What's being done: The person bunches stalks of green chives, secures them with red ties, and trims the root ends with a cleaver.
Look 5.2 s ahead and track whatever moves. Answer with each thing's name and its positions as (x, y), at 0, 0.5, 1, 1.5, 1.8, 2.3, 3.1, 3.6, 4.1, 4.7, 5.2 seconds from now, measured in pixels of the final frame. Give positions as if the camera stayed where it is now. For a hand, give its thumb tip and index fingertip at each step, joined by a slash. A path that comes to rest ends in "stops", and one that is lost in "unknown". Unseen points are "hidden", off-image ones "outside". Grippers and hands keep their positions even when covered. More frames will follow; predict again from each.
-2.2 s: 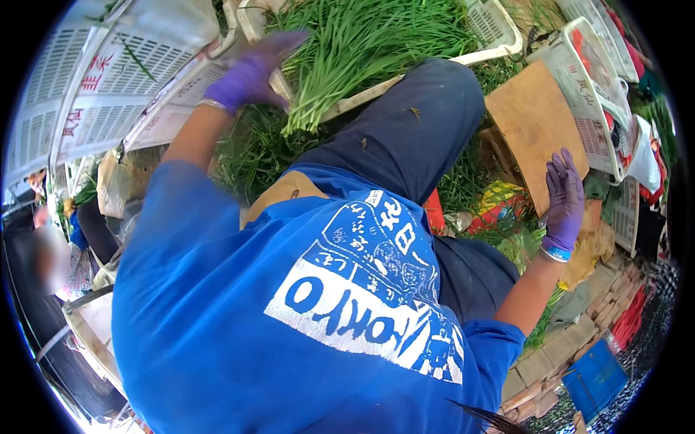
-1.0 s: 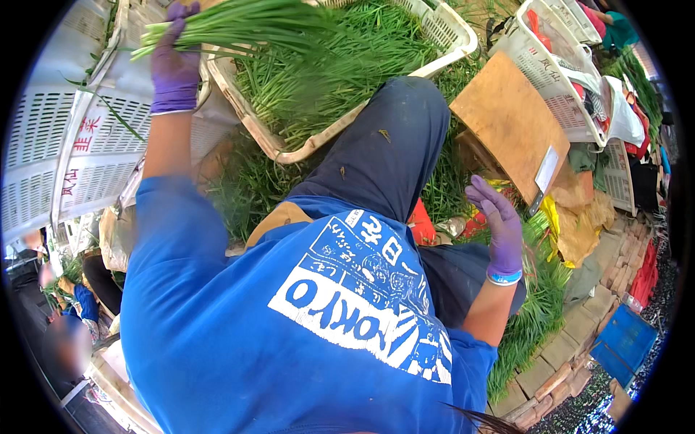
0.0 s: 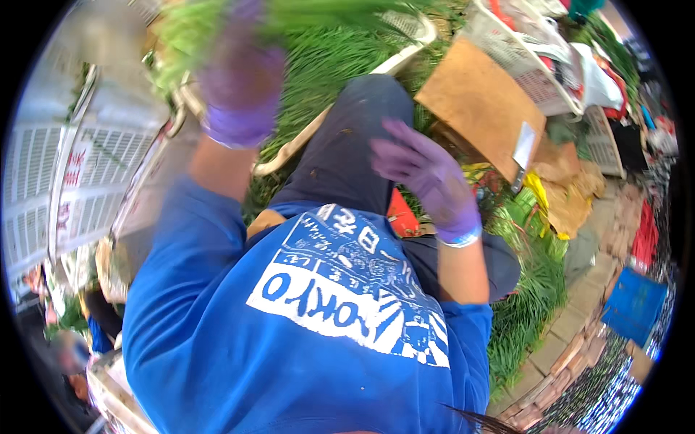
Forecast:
bunch of green chives: (255, 20) (526, 196) (574, 234) (587, 145) (556, 124) (552, 230) (564, 234) (560, 240) (560, 236) stops
left hand: outside (431, 260)/(452, 276) (416, 207)/(451, 162) (548, 162)/(560, 111) (530, 157)/(536, 144) (478, 107)/(500, 106) (447, 122)/(446, 121) (489, 145)/(488, 148) (439, 126)/(427, 118) (431, 127)/(422, 128) (436, 113)/(434, 103)
right hand: (444, 172)/(400, 128) (545, 199)/(529, 140) (560, 239)/(576, 197) (540, 145)/(556, 131) (526, 134)/(534, 127) (563, 215)/(571, 214) stops

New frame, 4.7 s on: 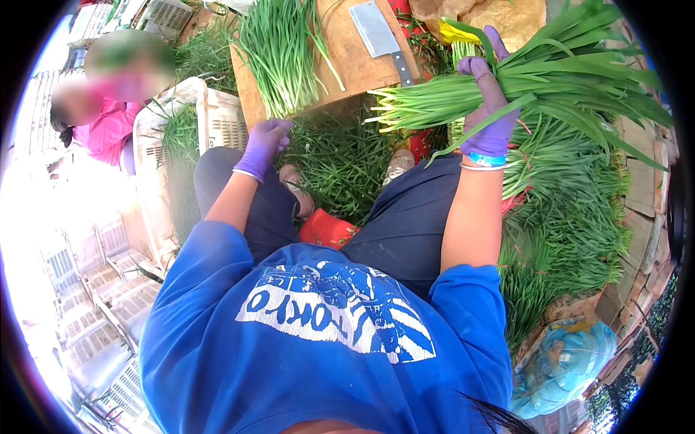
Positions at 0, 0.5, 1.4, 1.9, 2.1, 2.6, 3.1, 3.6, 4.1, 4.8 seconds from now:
bunch of green chives: (516, 89) (515, 86) (511, 90) (506, 82) (504, 84) (444, 150) (412, 238) (376, 239) (392, 240) (379, 162)
left hand: (293, 127)/(294, 132) (288, 110)/(281, 102) (305, 115)/(302, 108) (290, 118)/(298, 110) (263, 136)/(271, 133) (326, 226)/(342, 216) (274, 219)/(300, 198) (309, 206)/(313, 183) (322, 221)/(333, 188) (355, 250)/(334, 146)
right hand: (479, 64)/(491, 37) (480, 62)/(493, 37) (482, 71)/(497, 48) (468, 68)/(484, 44) (473, 73)/(488, 50) (567, 169)/(581, 171) (508, 292)/(554, 298) (416, 293)/(433, 300) (412, 286)/(422, 289) (351, 143)/(354, 105)

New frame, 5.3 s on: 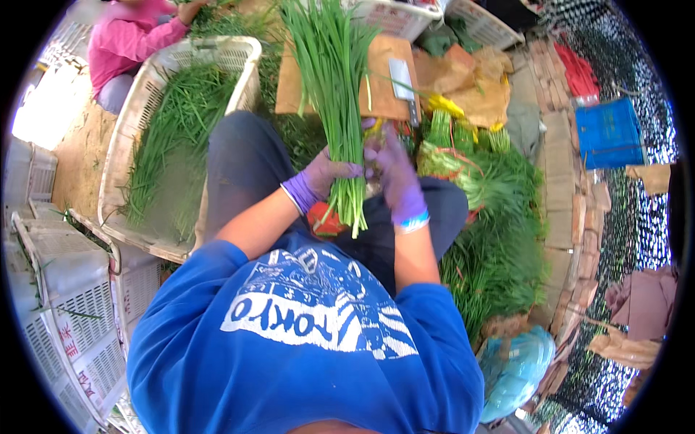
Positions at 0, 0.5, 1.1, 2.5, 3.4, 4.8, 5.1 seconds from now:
bunch of green chives: (337, 103) (351, 108) (356, 118) (345, 114) (340, 108) (338, 61) (338, 61)
bunch of green chives: hidden hidden hidden hidden hidden (188, 134) (206, 128)
left hand: (360, 174)/(368, 125) (360, 180)/(371, 156) (341, 79)/(333, 36) (209, 36)/(221, 22) (323, 83)/(330, 78) (237, 124)/(223, 99) (239, 122)/(235, 102)
right hand: (377, 153)/(378, 129) (333, 197)/(332, 191) (336, 200)/(328, 189) (334, 203)/(326, 190) (332, 220)/(323, 203) (370, 114)/(393, 94) (389, 145)/(407, 123)

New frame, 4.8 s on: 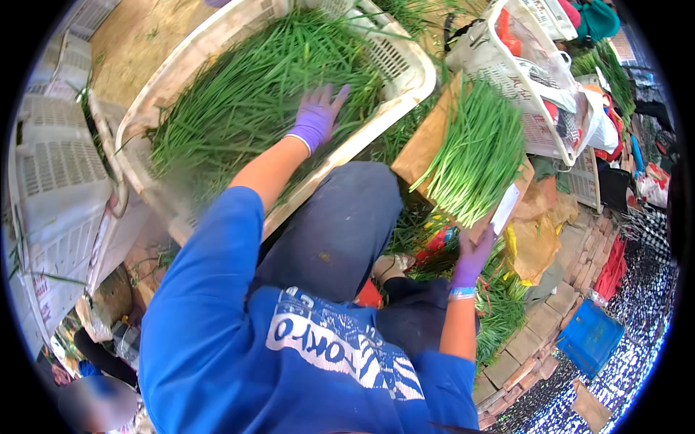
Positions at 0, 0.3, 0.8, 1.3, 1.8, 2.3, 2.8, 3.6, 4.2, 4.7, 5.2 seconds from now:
bunch of green chives: (277, 92) (298, 88) (322, 71) (144, 101) (389, 277) (523, 418) (520, 420) outside outside (511, 392) (511, 427)
left hand: (337, 122)/(344, 85) (336, 108)/(347, 85) (318, 101)/(314, 56) (137, 123)/(125, 92) (395, 282)/(400, 263) (382, 363)/(400, 343) (482, 382)/(552, 332) (381, 279)/(399, 256) (426, 388)/(451, 378) (429, 377)/(425, 374) (449, 365)/(473, 335)
right hand: (466, 234)/(494, 227) (458, 275)/(483, 262) (446, 283)/(468, 266) (432, 296)/(461, 272) (492, 319)/(488, 253) (533, 369)/(554, 344) (535, 375)/(559, 356) (584, 428)/(601, 414) (562, 432)/(563, 422) (586, 376)/(597, 357) (567, 414)/(586, 410)

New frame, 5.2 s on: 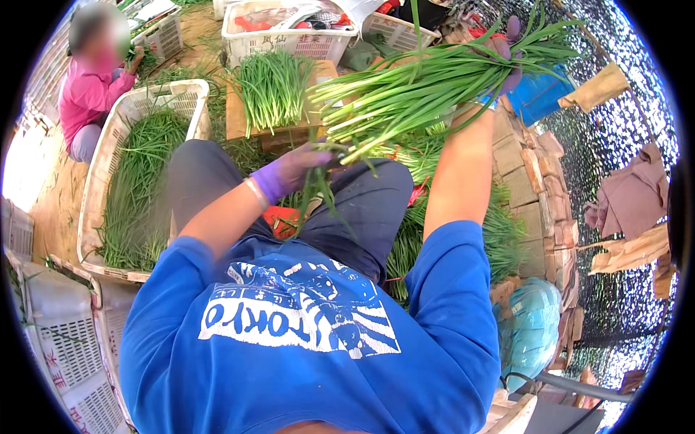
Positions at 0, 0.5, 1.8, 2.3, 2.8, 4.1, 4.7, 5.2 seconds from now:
bunch of green chives: (434, 87) (412, 92) (418, 103) (407, 119) (386, 131) (464, 161) (451, 146) (434, 136)
left hand: (326, 151)/(345, 135) (342, 121)/(356, 109) (329, 149)/(340, 130) (303, 173)/(309, 183) (327, 177)/(341, 161) (190, 184)/(197, 175) (243, 145)/(240, 141) (234, 156)/(232, 155)
right hand: (523, 57)/(512, 25) (498, 65)/(487, 27) (489, 74)/(478, 51) (479, 94)/(473, 73) (456, 90)/(445, 66) (528, 138)/(523, 118) (525, 101)/(514, 72) (504, 98)/(488, 73)

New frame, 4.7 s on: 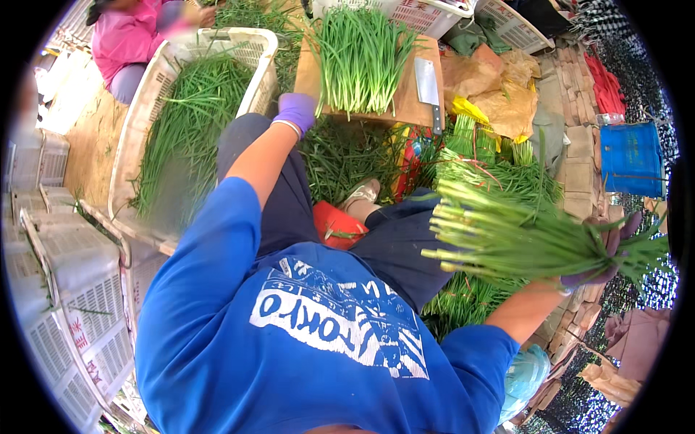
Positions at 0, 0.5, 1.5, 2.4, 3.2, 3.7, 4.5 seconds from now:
bunch of green chives: (538, 239) (527, 220) (521, 230) (517, 238) (514, 295) (524, 273) (445, 169)
left hand: (312, 115)/(310, 108) (300, 123)/(297, 119) (329, 106)/(326, 109) (319, 113)/(317, 115) (305, 173)/(302, 161) (303, 164)/(345, 158) (396, 118)/(424, 116)
right hand: (625, 248)/(635, 205) (612, 228)/(613, 185) (583, 229)/(585, 199) (577, 238)/(579, 215) (609, 325)/(633, 263) (538, 266)/(551, 209) (412, 147)/(436, 117)

